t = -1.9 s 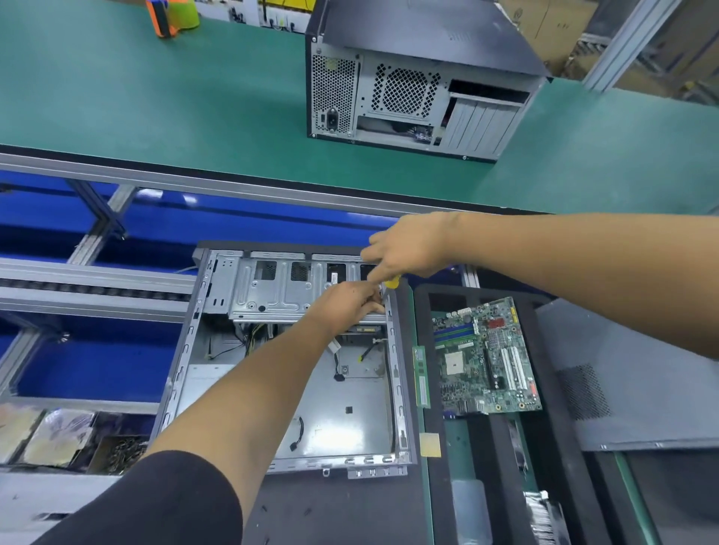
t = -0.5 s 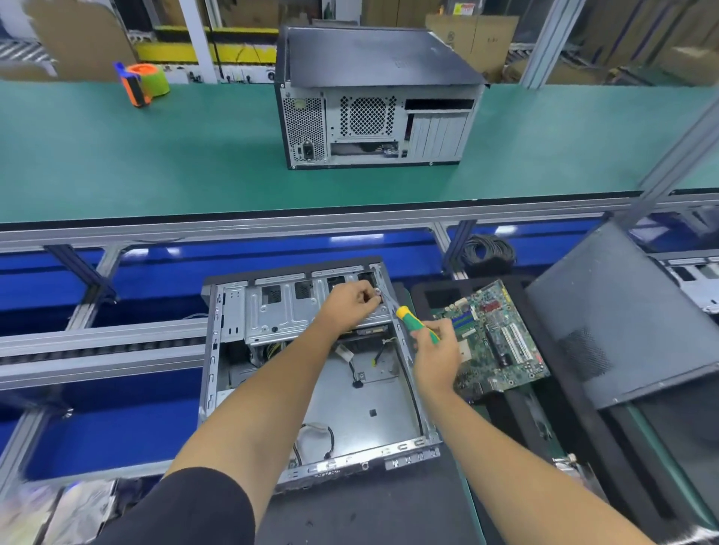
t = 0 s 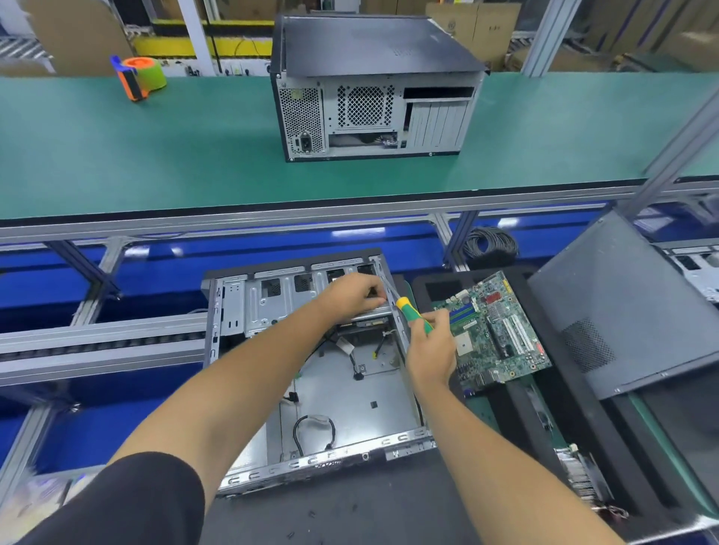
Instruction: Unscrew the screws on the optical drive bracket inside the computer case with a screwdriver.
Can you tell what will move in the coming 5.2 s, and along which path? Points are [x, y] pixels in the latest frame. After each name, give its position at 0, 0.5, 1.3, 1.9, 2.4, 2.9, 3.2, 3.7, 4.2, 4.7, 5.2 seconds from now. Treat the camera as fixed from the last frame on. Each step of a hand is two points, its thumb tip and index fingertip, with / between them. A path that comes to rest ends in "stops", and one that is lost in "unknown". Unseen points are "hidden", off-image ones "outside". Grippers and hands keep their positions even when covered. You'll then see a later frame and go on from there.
green and yellow screwdriver: [409, 310] [409, 310] [409, 310] [409, 311] [410, 311] [408, 311] [412, 300] [395, 254] [389, 254] [385, 256] [380, 269]
right hand: [423, 324]/[422, 325] [422, 323]/[422, 325] [421, 323]/[422, 327] [420, 323]/[422, 327] [419, 323]/[422, 326] [414, 324]/[427, 324] [418, 302]/[425, 296] [394, 232]/[412, 242] [383, 228]/[399, 236] [375, 228]/[389, 236] [391, 253]/[379, 266]

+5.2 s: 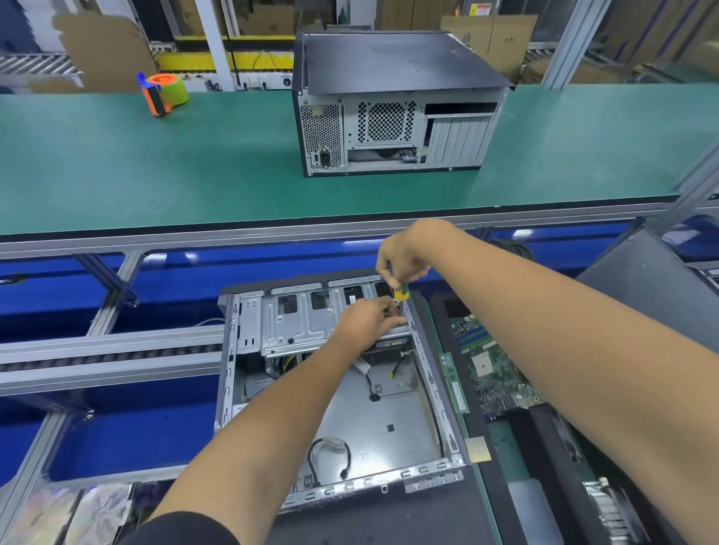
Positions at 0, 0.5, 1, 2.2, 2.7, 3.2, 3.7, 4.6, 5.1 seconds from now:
right hand: [412, 273]/[400, 287] [404, 269]/[399, 275] [394, 277]/[404, 275] [403, 256]/[410, 265] [407, 266]/[414, 262] [399, 257]/[400, 265] [393, 264]/[401, 266] [404, 262]/[408, 262] [418, 286]/[400, 296]

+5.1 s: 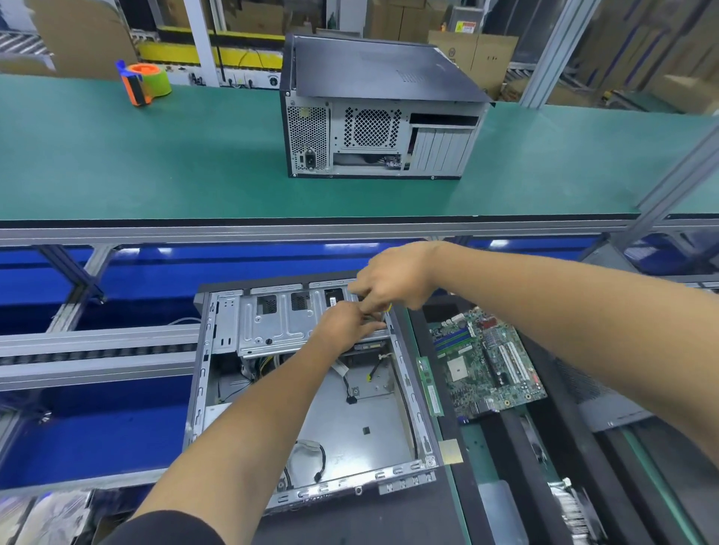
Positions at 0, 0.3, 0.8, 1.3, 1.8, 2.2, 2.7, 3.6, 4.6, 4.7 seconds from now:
green and yellow screwdriver: [386, 302] [384, 288] [385, 293] [377, 295] [385, 292] [383, 298] [381, 290] [393, 289] [391, 295] [391, 295]
right hand: [398, 289]/[380, 299] [367, 261]/[372, 258] [387, 281]/[391, 281] [352, 272]/[350, 265] [370, 271]/[386, 275] [385, 281]/[373, 294] [370, 271]/[389, 288] [376, 262]/[377, 262] [374, 275]/[384, 275] [373, 273]/[387, 277]

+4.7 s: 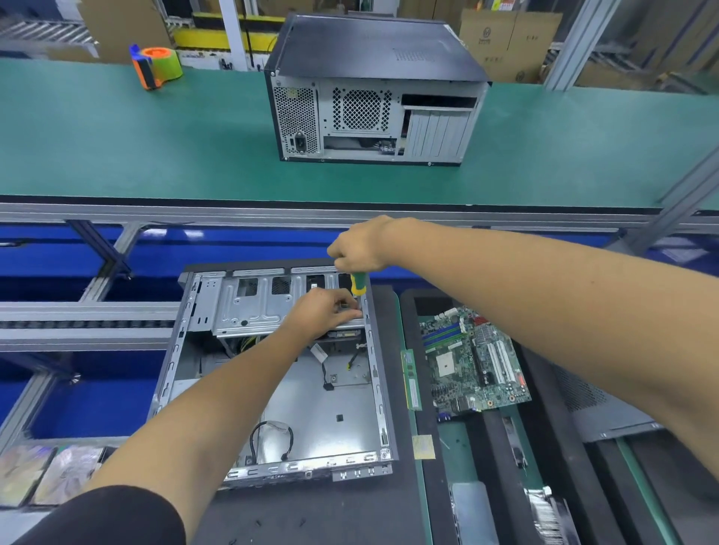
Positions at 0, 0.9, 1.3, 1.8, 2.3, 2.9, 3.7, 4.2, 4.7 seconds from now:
green and yellow screwdriver: [359, 283] [360, 276] [370, 275] [367, 280] [371, 276] stops
right hand: [342, 260]/[356, 264] [365, 259]/[361, 273] [376, 261]/[372, 274] [375, 265]/[365, 280] [379, 264]/[368, 277] [380, 262]/[368, 276] [387, 260]/[370, 276] stops

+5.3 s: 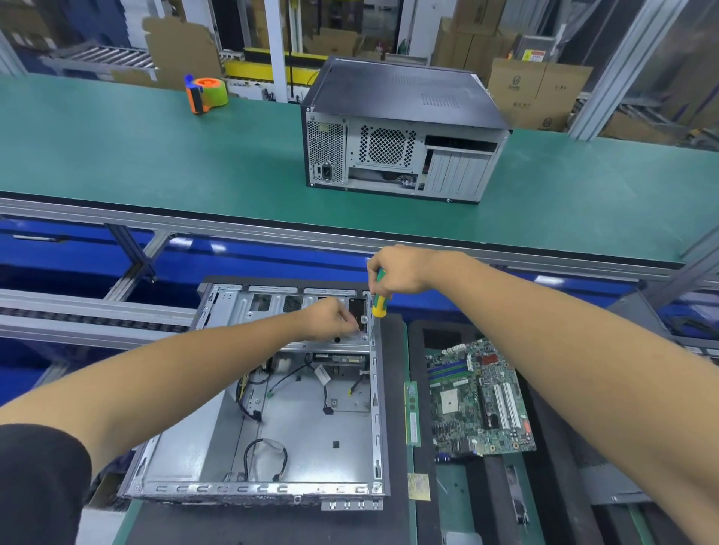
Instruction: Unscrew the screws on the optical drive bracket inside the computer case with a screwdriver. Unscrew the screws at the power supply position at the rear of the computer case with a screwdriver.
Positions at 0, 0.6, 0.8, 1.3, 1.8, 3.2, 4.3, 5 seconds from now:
green and yellow screwdriver: [380, 303] [374, 304] [377, 304] [373, 304] [363, 335] [298, 440] stops
left hand: [357, 327]/[355, 333] [351, 336]/[348, 328] [349, 337]/[349, 321] [349, 318]/[341, 328] [306, 352]/[311, 359] outside [231, 537]/outside outside
right hand: [386, 289]/[381, 295] [366, 289]/[375, 293] [370, 291]/[378, 293] [365, 286]/[374, 290] [382, 314]/[382, 328] [330, 435]/[318, 446] stops

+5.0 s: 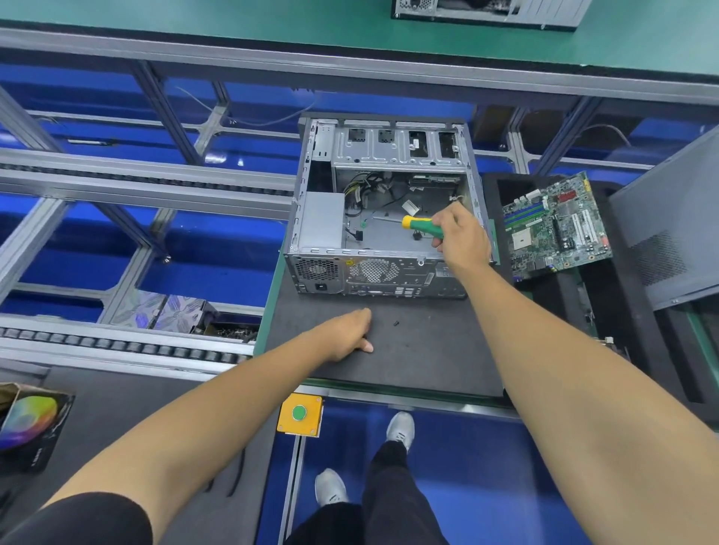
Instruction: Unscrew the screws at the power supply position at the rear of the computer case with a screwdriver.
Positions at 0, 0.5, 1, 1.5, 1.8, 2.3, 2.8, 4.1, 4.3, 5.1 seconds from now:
green and yellow screwdriver: [415, 224] [416, 222] [419, 219] [420, 218] [448, 198] [589, 274] [578, 283] [504, 278] [470, 292] [318, 301]
left hand: [369, 347]/[360, 334] [381, 295]/[374, 312] [384, 328]/[393, 310] [411, 325]/[405, 316] [455, 318]/[456, 326] [539, 313]/[544, 320] [550, 301]/[559, 311] [513, 281]/[521, 294] [476, 291]/[471, 305] [325, 301]/[326, 282]
right hand: [443, 215]/[432, 223] [442, 214]/[434, 222] [445, 214]/[437, 223] [450, 214]/[442, 223] [479, 207]/[468, 206] [589, 302]/[578, 285] [581, 310]/[571, 297] [497, 297]/[495, 293] [461, 308]/[462, 312] [366, 268]/[334, 231]

